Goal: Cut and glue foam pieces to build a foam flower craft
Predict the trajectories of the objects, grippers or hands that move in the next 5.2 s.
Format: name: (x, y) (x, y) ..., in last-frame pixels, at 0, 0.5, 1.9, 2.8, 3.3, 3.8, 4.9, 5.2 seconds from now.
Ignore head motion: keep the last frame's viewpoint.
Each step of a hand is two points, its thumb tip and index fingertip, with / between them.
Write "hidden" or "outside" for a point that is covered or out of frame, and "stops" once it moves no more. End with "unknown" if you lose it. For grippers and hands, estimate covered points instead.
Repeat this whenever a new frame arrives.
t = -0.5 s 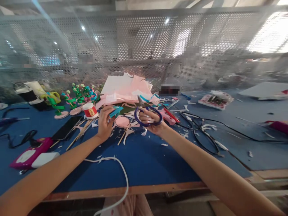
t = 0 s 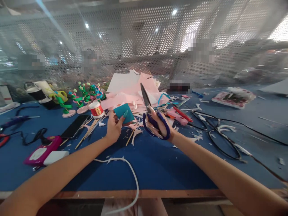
teal foam square: (124, 113) (118, 94) (138, 82) (141, 89) (140, 86) (140, 87) (141, 98) (146, 102)
large blue-handled scissors: (153, 116) (154, 118) hidden (154, 119) (154, 119) (155, 118) (163, 112) (163, 114)
left hand: (126, 114)/(121, 107) (125, 100)/(119, 92) (139, 95)/(138, 76) (143, 100)/(145, 80) (141, 99)/(142, 76) (142, 101)/(144, 76) (145, 97)/(146, 88) (150, 102)/(151, 93)

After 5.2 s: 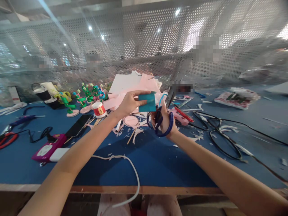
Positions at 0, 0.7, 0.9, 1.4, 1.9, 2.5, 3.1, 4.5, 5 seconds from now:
teal foam square: (147, 102) (145, 106) (142, 110) (144, 108) (147, 104) stops
large blue-handled scissors: (164, 114) (159, 114) (157, 114) (159, 114) (162, 113) stops
left hand: (151, 102)/(152, 93) (148, 101)/(148, 95) (150, 103)/(146, 101) (146, 100)/(143, 92) (152, 107)/(150, 99) (150, 113)/(153, 95) (149, 113)/(154, 95) (146, 114)/(153, 100) (146, 115)/(152, 99)
right hand: (159, 102)/(155, 115) (144, 115)/(153, 118) (142, 117)/(151, 119) (144, 116)/(153, 117) (147, 111)/(154, 119) (149, 111)/(154, 118) (148, 110)/(155, 115) (147, 112)/(155, 114) (147, 114)/(156, 114)

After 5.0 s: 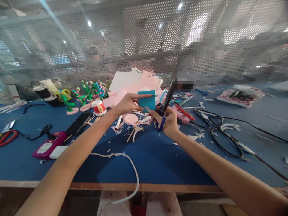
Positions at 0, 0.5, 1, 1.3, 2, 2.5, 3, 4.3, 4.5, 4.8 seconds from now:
teal foam square: (147, 101) (147, 101) (147, 101) (148, 100) (147, 101) (148, 101) (147, 101) (142, 85) stops
large blue-handled scissors: (163, 110) (163, 110) (164, 110) (164, 110) (164, 109) (163, 110) (163, 110) (157, 116) stops
left hand: (146, 112)/(152, 96) (146, 111)/(152, 96) (147, 111)/(152, 93) (147, 110)/(150, 93) (146, 111)/(149, 94) (146, 111)/(149, 95) (145, 111)/(150, 95) (142, 97)/(142, 77) stops
right hand: (147, 112)/(156, 111) (148, 111)/(157, 112) (149, 109)/(156, 113) (150, 107)/(156, 113) (149, 107)/(155, 113) (148, 108)/(155, 114) (148, 108)/(155, 115) (147, 111)/(148, 122) stops

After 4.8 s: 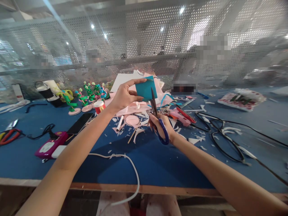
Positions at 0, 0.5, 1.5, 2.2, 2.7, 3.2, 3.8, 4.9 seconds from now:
right hand: (149, 114)/(150, 125) (148, 114)/(150, 124) (150, 112)/(154, 126) (150, 114)/(153, 123) (148, 114)/(154, 123) (150, 113)/(155, 124) (150, 113)/(155, 125) (150, 115)/(157, 127)

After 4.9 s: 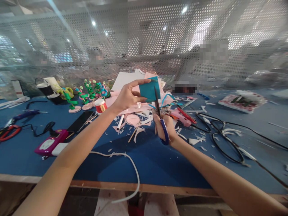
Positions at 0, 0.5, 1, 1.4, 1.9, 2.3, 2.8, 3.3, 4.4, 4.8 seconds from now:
teal foam square: (149, 89) (149, 89) (149, 89) (152, 93) (154, 94) (154, 94) (153, 95) (155, 96) stops
left hand: (148, 101)/(150, 81) (149, 101)/(150, 81) (149, 100)/(150, 81) (151, 104)/(153, 84) (152, 105)/(155, 86) (153, 105)/(149, 88) (152, 105)/(149, 92) (152, 106)/(150, 93) stops

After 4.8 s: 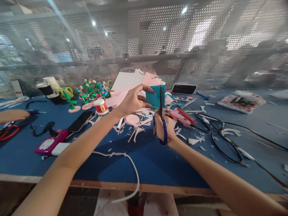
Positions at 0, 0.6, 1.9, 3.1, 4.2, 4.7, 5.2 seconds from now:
teal foam square: (155, 97) (156, 100) (132, 94) (112, 114) stops
large blue-handled scissors: (162, 118) (162, 119) hidden (155, 121) stops
long curved teal foam offcut: (169, 95) (169, 95) (169, 95) hidden hidden (137, 90) (137, 90)
short teal foam strip: hidden hidden (161, 98) (171, 100) hidden (152, 117) (148, 114)
left hand: (153, 106)/(151, 93) (153, 109)/(154, 95) (131, 101)/(133, 92) (159, 101)/(164, 97) unknown

